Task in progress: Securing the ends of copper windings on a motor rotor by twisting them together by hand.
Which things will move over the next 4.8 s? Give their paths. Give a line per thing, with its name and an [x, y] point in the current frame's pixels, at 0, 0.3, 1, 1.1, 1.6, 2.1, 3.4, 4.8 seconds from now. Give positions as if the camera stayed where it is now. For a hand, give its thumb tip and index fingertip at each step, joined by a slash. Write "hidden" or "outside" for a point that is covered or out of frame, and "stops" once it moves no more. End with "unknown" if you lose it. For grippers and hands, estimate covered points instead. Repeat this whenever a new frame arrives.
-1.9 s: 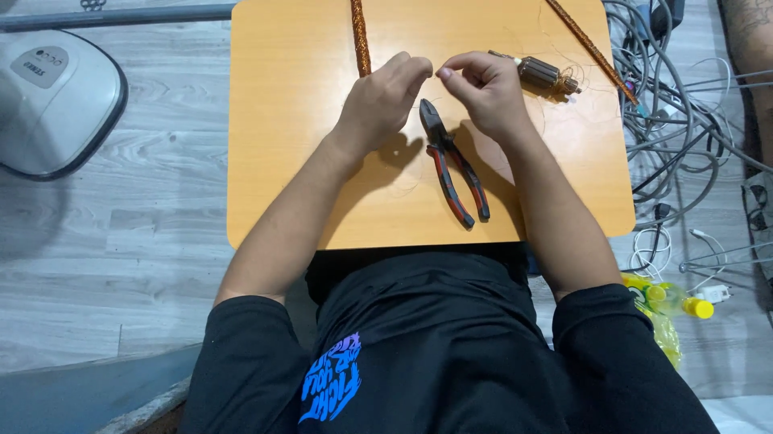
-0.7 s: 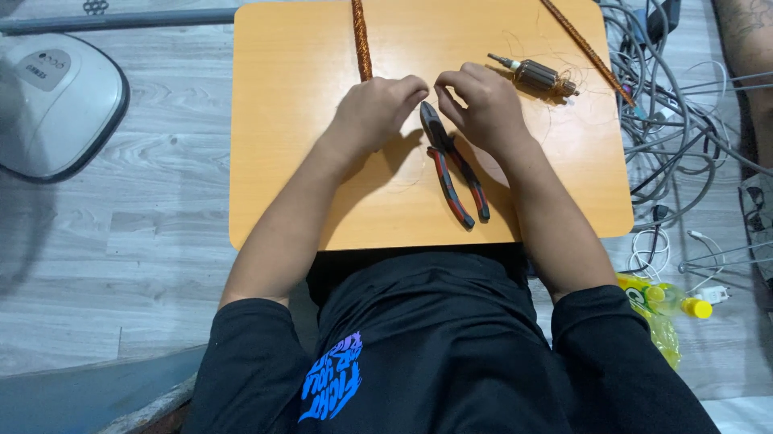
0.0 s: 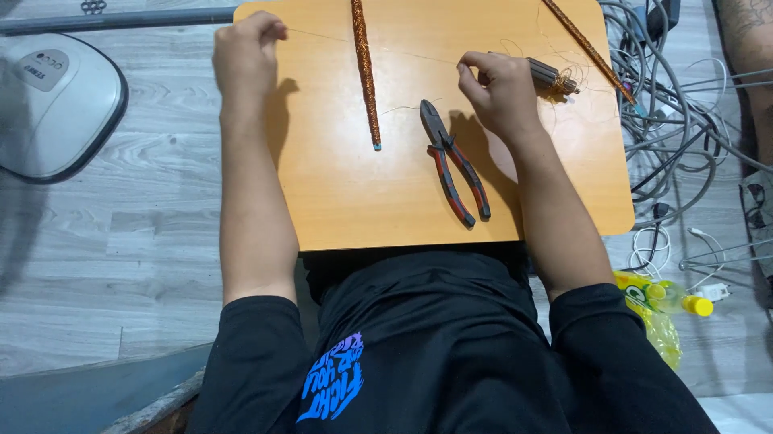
thin copper wire strand: [377, 48] [351, 46] [426, 84] [425, 83] [428, 82] [430, 81] [420, 88] [427, 76]
left hand: [267, 31]/[282, 30] [230, 32]/[243, 35] [408, 96]/[412, 89] [407, 88]/[409, 88] [423, 84]/[420, 90] [422, 81]/[420, 88] [416, 94]/[412, 101] [412, 86]/[414, 80]
right hand: [463, 65]/[463, 78] [459, 69]/[459, 84] [433, 86]/[429, 85] [435, 85]/[433, 86] [432, 86]/[433, 88] [435, 82]/[436, 89] [431, 87]/[436, 99] [443, 81]/[435, 79]

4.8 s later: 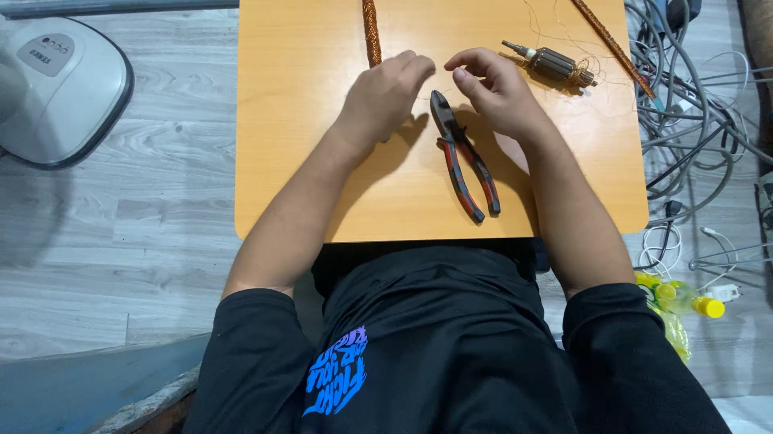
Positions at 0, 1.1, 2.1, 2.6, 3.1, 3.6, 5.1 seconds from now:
left hand: [424, 78]/[426, 72] [435, 78]/[431, 81] [434, 77]/[434, 85] [429, 74]/[427, 74] stops
right hand: [457, 73]/[448, 71] [454, 66]/[457, 73] [456, 66]/[459, 68] [441, 87]/[442, 87] [443, 78]/[446, 79] stops

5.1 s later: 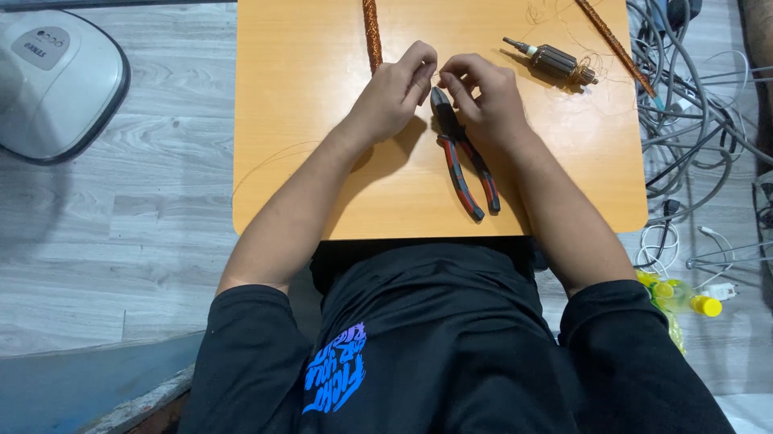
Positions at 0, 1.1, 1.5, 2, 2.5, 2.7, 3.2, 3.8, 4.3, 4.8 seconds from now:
left hand: [433, 70]/[429, 74] [433, 78]/[425, 86] [432, 94]/[431, 103] [433, 84]/[425, 88] [426, 80]/[423, 92] [429, 77]/[429, 94] [439, 88]/[440, 91] [435, 75]/[432, 77] [434, 77]/[430, 76] [434, 71]/[429, 70]
right hand: [443, 76]/[443, 76] [436, 80]/[439, 71] [462, 57]/[464, 58] [454, 63]/[451, 86] [454, 68]/[450, 70] [453, 71]/[448, 73] [451, 72]/[443, 62] [458, 68]/[458, 68] [449, 76]/[445, 76] [443, 75]/[441, 74]

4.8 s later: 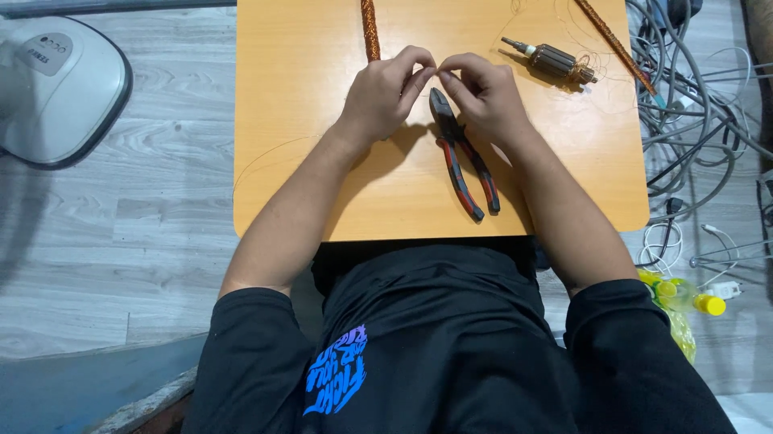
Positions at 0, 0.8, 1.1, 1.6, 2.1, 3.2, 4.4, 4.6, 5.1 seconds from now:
right hand: [440, 76]/[438, 75] [441, 77]/[439, 46] [441, 72]/[439, 71] [442, 81]/[440, 77] [439, 79]/[438, 77] [444, 72]/[438, 62] [452, 82]/[446, 90] [435, 78]/[435, 87] [446, 76]/[445, 77]

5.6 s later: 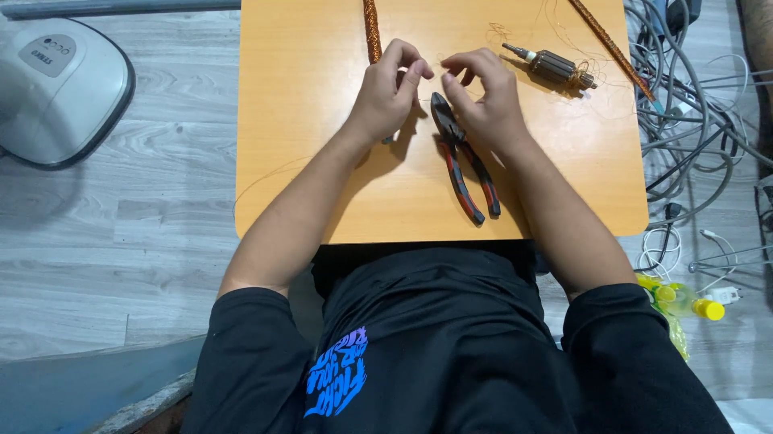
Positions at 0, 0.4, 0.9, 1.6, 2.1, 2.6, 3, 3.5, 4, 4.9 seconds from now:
thin copper wire strand: [436, 65] [440, 71] [438, 68] [437, 50] [429, 24] [400, 17] [430, 16] [455, 52] [480, 7] [452, 72]
left hand: [424, 64]/[423, 70] [433, 72]/[440, 66] [427, 65]/[426, 63] [399, 38]/[401, 41] [332, 6]/[336, 8] [185, 4]/[187, 1] [369, 17]/[382, 17] [408, 42]/[379, 42] [320, 0]/outside [431, 69]/[411, 28]
right hand: [444, 76]/[443, 68] [445, 75]/[442, 77] [457, 78]/[454, 89] [469, 70]/[469, 77] [518, 40]/[513, 49] [550, 26]/[544, 44] [479, 61]/[524, 2] [502, 50]/[490, 56] [561, 22]/[562, 30] [461, 66]/[452, 70]

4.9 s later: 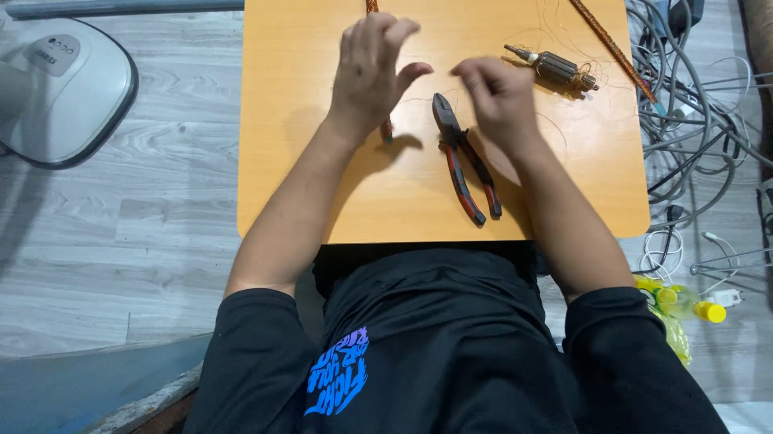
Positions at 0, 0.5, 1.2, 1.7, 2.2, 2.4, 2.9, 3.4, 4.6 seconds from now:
copper-wire-wrapped rod: [372, 7] [373, 52] [368, 48] [371, 47] [378, 50] stops
thin copper wire strand: [454, 72] [480, 62] [456, 59] [458, 60] [443, 79] [440, 84] [440, 86] [438, 85] [441, 78]
left hand: [433, 69]/[413, 28] [412, 95]/[409, 97] [383, 87]/[400, 88] [425, 70]/[419, 62] [431, 79]/[431, 85] [428, 78]/[429, 85] [429, 78]/[427, 84] [431, 77]/[431, 85] [437, 76]/[432, 66]
right hand: [463, 67]/[454, 70] [516, 35]/[509, 33] [471, 67]/[457, 64] [480, 68]/[465, 69] [455, 86]/[446, 81] [446, 91]/[443, 88] [446, 92]/[443, 95] [438, 89]/[447, 94] [450, 83]/[442, 78]

